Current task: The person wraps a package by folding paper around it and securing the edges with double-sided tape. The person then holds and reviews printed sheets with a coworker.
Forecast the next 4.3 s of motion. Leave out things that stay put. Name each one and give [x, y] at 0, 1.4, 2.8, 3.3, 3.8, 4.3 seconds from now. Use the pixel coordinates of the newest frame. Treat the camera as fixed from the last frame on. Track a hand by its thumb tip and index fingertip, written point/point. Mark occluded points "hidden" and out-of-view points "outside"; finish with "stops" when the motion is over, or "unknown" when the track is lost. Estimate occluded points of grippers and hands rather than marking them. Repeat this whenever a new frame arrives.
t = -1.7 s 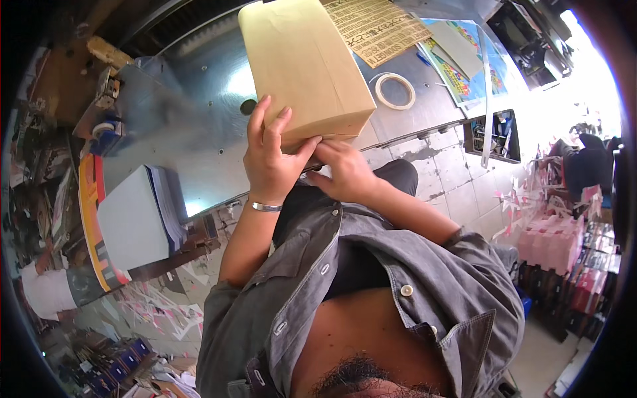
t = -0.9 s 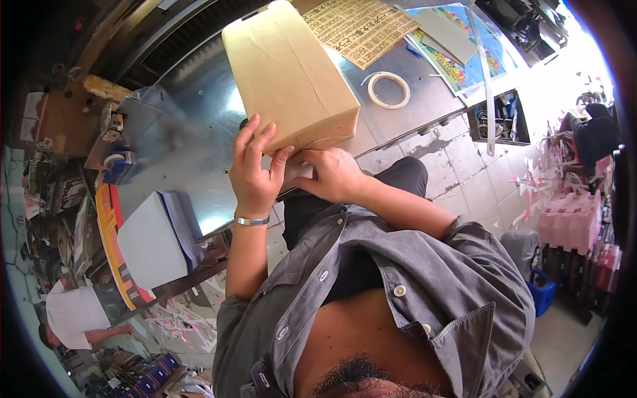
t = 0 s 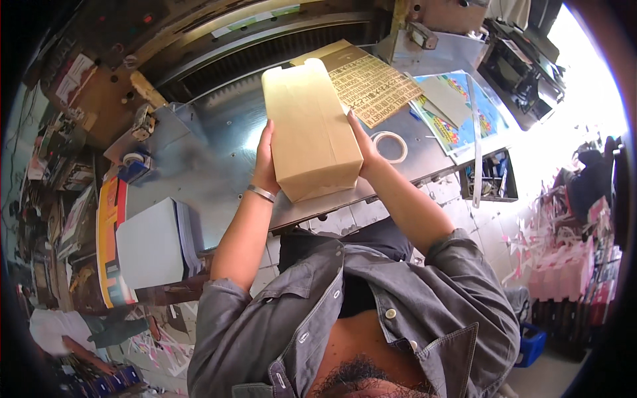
paper stack wrapped in brown kraft paper: [312, 129] [311, 123] [299, 134] [295, 121] [299, 125] [299, 130]
left hand: [269, 119]/[296, 116] [220, 181]/[264, 138] [210, 163]/[237, 132] [227, 153]/[243, 134] [236, 163]/[254, 148] [238, 193]/[253, 165]
right hand: [348, 112]/[324, 122] [397, 153]/[344, 140] [394, 130]/[346, 102] [377, 113]/[331, 102] [378, 125]/[335, 111] [362, 160]/[352, 129]

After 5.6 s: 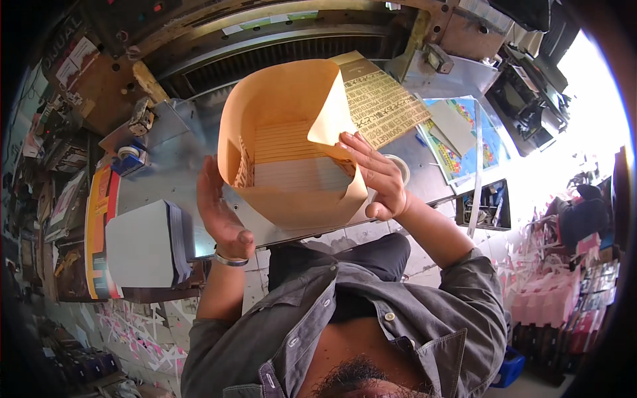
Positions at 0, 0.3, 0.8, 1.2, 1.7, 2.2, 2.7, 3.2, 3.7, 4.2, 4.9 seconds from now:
paper stack wrapped in brown kraft paper: [294, 149] [303, 149] [308, 152] [306, 148] [304, 150] [303, 149] [298, 145] [299, 137] [295, 133] stops
left hand: [254, 234]/[204, 164] [264, 220]/[225, 163] [267, 209]/[249, 167] [264, 193]/[258, 165] [261, 189]/[259, 164] [257, 186]/[254, 162] [261, 193]/[249, 157] [258, 192]/[248, 161] [252, 183]/[257, 183] [250, 186]/[246, 188] [249, 171]/[239, 189]
right hand: [373, 215]/[339, 157] [365, 217]/[357, 146] [351, 262]/[371, 199] [312, 260]/[296, 224] [316, 264]/[300, 214] [322, 252]/[305, 203] [305, 246]/[288, 185] [286, 232]/[268, 161] [276, 224]/[262, 153] [276, 201]/[269, 175] [276, 216]/[261, 149]

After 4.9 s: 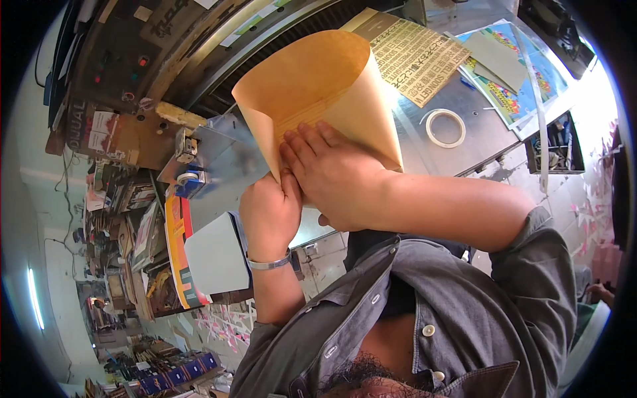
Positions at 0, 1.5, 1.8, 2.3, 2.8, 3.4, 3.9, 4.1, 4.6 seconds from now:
paper stack wrapped in brown kraft paper: [320, 117] [322, 120] [328, 120] [324, 119] [318, 142] [339, 114] stops
left hand: [287, 171]/[285, 189] [287, 173]/[298, 181] [272, 135]/[267, 158] [235, 198]/[235, 172] [328, 196]/[328, 175] [391, 183]/[381, 145] [399, 174]/[382, 127] stops
right hand: [327, 207]/[292, 147] [329, 200]/[295, 144] [333, 195]/[297, 140] [322, 197]/[287, 130] [341, 177]/[254, 113] [400, 151]/[413, 92] [404, 134]/[424, 48] [409, 136]/[434, 51] [408, 139]/[417, 72]

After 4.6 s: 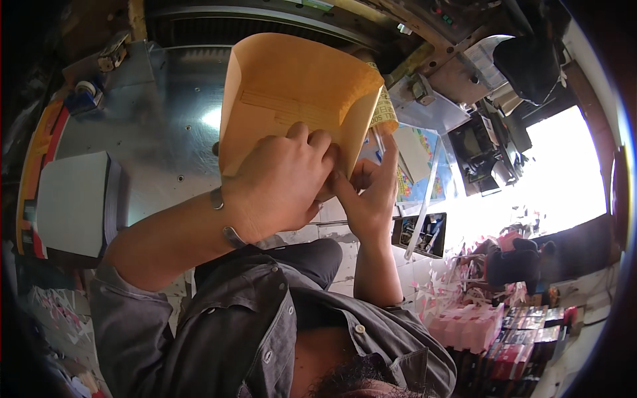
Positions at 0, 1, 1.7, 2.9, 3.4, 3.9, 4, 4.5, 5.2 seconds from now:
paper stack wrapped in brown kraft paper: [296, 117] [291, 115] [288, 114] [280, 130] [275, 135] [271, 136] [273, 136] [270, 134] [279, 142]
left hand: [311, 199]/[321, 156] [303, 193]/[320, 141] [310, 194]/[314, 141] [285, 175]/[295, 136] [281, 112]/[276, 110] [255, 109]/[254, 106] [247, 120]/[258, 112] [249, 137]/[209, 47] [276, 153]/[274, 132]
right hand: [338, 174]/[375, 131] [351, 142]/[354, 152] [355, 104]/[374, 106] [313, 147]/[318, 140] [313, 151]/[312, 139] [309, 160]/[308, 146] [312, 157]/[309, 144] [307, 153]/[280, 116] [285, 150]/[276, 111]

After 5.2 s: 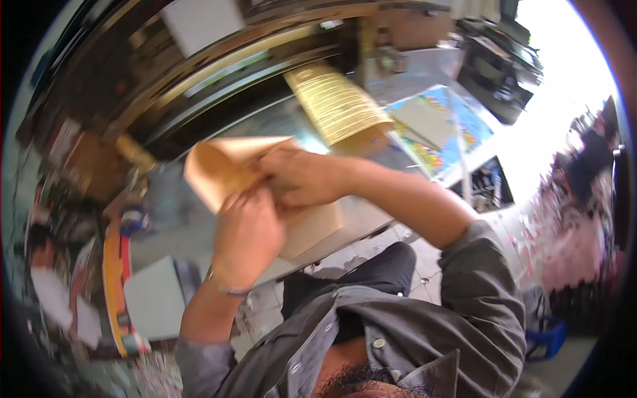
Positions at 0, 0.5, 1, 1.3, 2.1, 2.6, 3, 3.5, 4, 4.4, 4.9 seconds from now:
left hand: [275, 207]/[266, 192] [285, 214]/[265, 200] [261, 212]/[257, 205] [266, 199]/[262, 189] [282, 180]/[266, 174] [280, 187]/[269, 167] [279, 200]/[283, 172] [276, 195]/[292, 168] [272, 199]/[282, 171] [279, 196]/[273, 176] [283, 193]/[268, 180]
right hand: [281, 201]/[259, 175] [277, 192]/[261, 175] [286, 184]/[259, 178] [284, 183]/[261, 174] [308, 168]/[324, 169] [306, 161]/[315, 163] [337, 204]/[316, 164] [329, 216]/[316, 172] [322, 216]/[326, 199] [327, 202]/[329, 195] [299, 151]/[313, 159]

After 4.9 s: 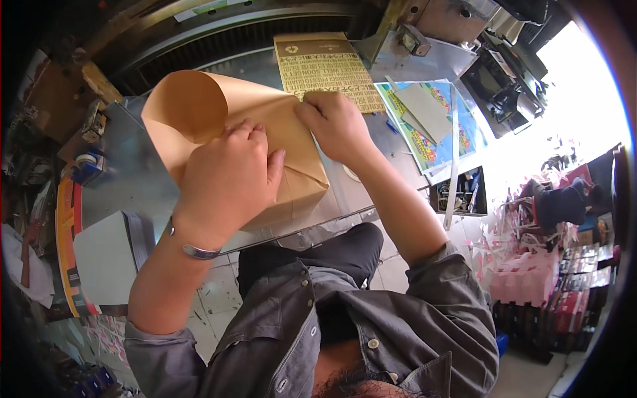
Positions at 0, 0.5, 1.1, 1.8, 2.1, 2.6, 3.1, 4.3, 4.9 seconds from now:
paper stack wrapped in brown kraft paper: [249, 151] [246, 150] [243, 163] [251, 163] [252, 162] [258, 160] stops
left hand: [273, 154]/[256, 134] [271, 151]/[256, 130] [199, 192]/[166, 153] [206, 184]/[191, 145] [204, 180]/[185, 141] [221, 185]/[192, 142] [243, 191]/[218, 145] [240, 181]/[242, 148] [208, 173]/[210, 189]
right hand: [300, 107]/[313, 120] [319, 169]/[328, 168] [276, 147]/[239, 125] [263, 150]/[226, 142] [256, 153]/[214, 149] [260, 142]/[238, 130] [261, 141]/[242, 117] [267, 126]/[262, 113] [269, 125]/[282, 123]

